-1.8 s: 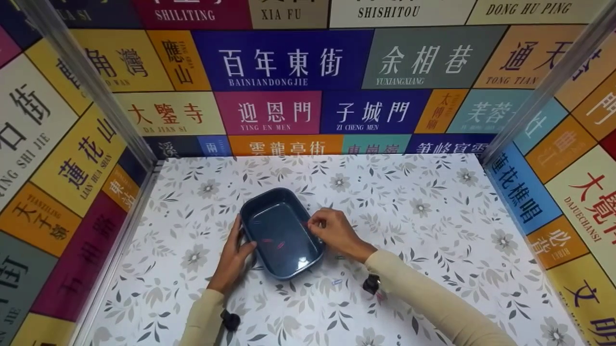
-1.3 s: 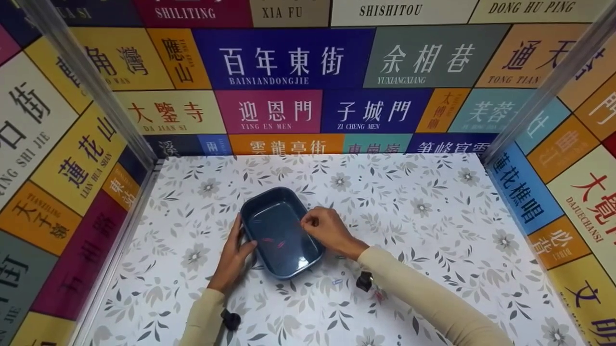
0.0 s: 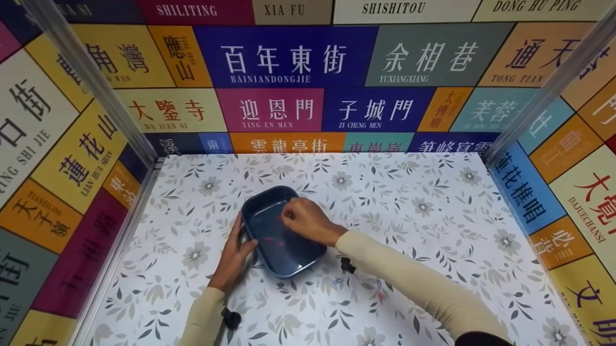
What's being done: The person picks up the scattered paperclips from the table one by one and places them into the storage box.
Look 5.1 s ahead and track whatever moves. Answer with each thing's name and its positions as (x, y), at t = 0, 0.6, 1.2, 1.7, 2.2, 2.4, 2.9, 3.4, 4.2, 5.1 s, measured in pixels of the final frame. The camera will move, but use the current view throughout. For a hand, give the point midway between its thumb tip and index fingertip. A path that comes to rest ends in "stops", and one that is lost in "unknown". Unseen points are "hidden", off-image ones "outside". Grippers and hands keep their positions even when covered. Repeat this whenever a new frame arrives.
pale paperclip: (280, 218) (267, 217) (261, 217) (259, 213) (259, 214) (259, 213) (264, 212) hidden hidden hidden
right hand: (289, 215) (277, 214) (272, 218) (270, 213) (271, 211) (272, 211) (273, 213) (273, 212) (294, 214) (336, 225)

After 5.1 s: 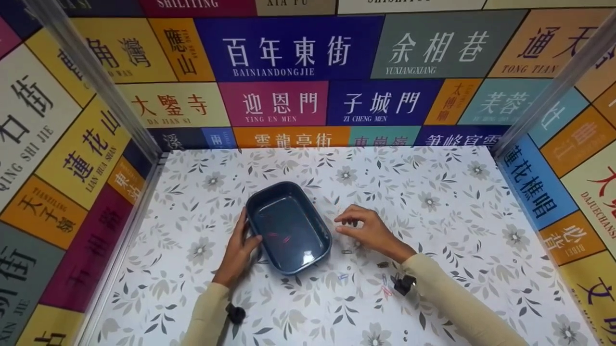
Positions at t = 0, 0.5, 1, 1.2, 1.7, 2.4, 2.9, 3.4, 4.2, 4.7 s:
green paperclip: (346, 251) (346, 251) (346, 251) (346, 251) (345, 251) (345, 252) (346, 252) (346, 252) (345, 243) (341, 236)
right hand: (341, 221) (352, 233) (353, 242) (353, 245) (354, 249) (354, 251) (353, 250) (354, 249) (355, 242) (351, 233)

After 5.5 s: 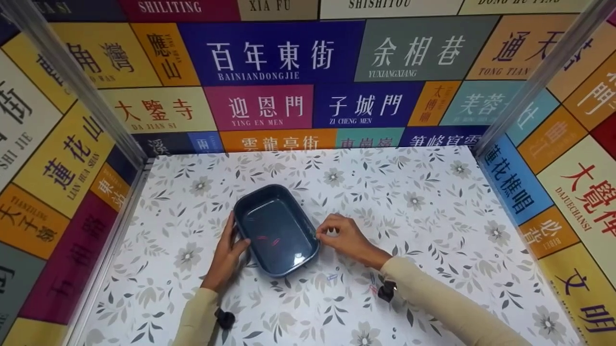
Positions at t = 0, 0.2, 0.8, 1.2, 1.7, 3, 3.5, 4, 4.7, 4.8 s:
green paperclip: (313, 234) (309, 231) (297, 231) (290, 228) (281, 224) (259, 225) (255, 221) (251, 213) (246, 213) (245, 212)
right hand: (323, 231) (318, 230) (306, 227) (299, 225) (290, 222) (270, 221) (266, 218) (262, 215) (255, 208) (254, 208)

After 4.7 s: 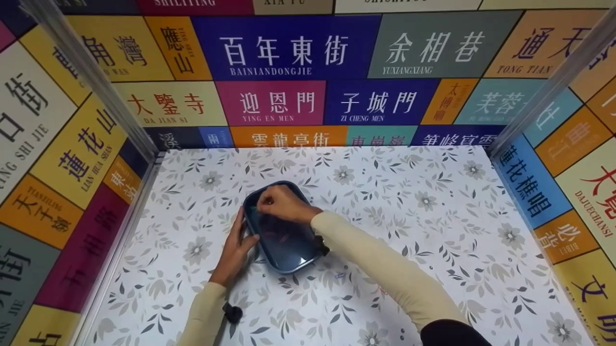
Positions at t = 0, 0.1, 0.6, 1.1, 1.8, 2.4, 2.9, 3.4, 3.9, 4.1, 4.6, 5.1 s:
right hand: (264, 204) (263, 204) (263, 206) (271, 211) (266, 212) (276, 229) (299, 235) (329, 237) (350, 240) (357, 243) (374, 246) (383, 252)

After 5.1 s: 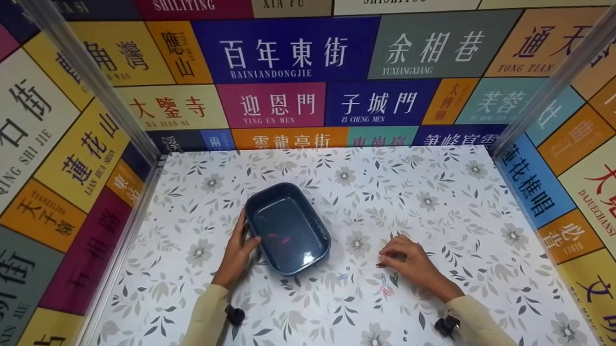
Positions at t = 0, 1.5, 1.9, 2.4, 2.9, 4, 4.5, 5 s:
red paperclip: (380, 265) (381, 265) (381, 265) (381, 264) (381, 263) (358, 247) (343, 238) (328, 236)
right hand: (385, 253) (391, 263) (390, 262) (390, 260) (390, 259) (367, 245) (354, 236) (339, 232)

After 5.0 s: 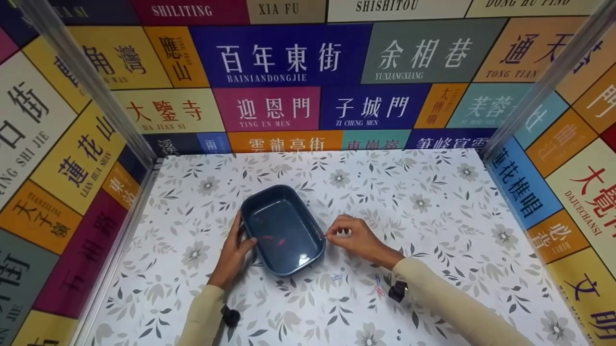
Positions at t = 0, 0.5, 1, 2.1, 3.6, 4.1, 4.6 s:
red paperclip: (322, 236) (316, 231) (306, 228) (287, 222) (256, 213) stops
right hand: (333, 233) (325, 227) (315, 225) (298, 219) (267, 210) stops

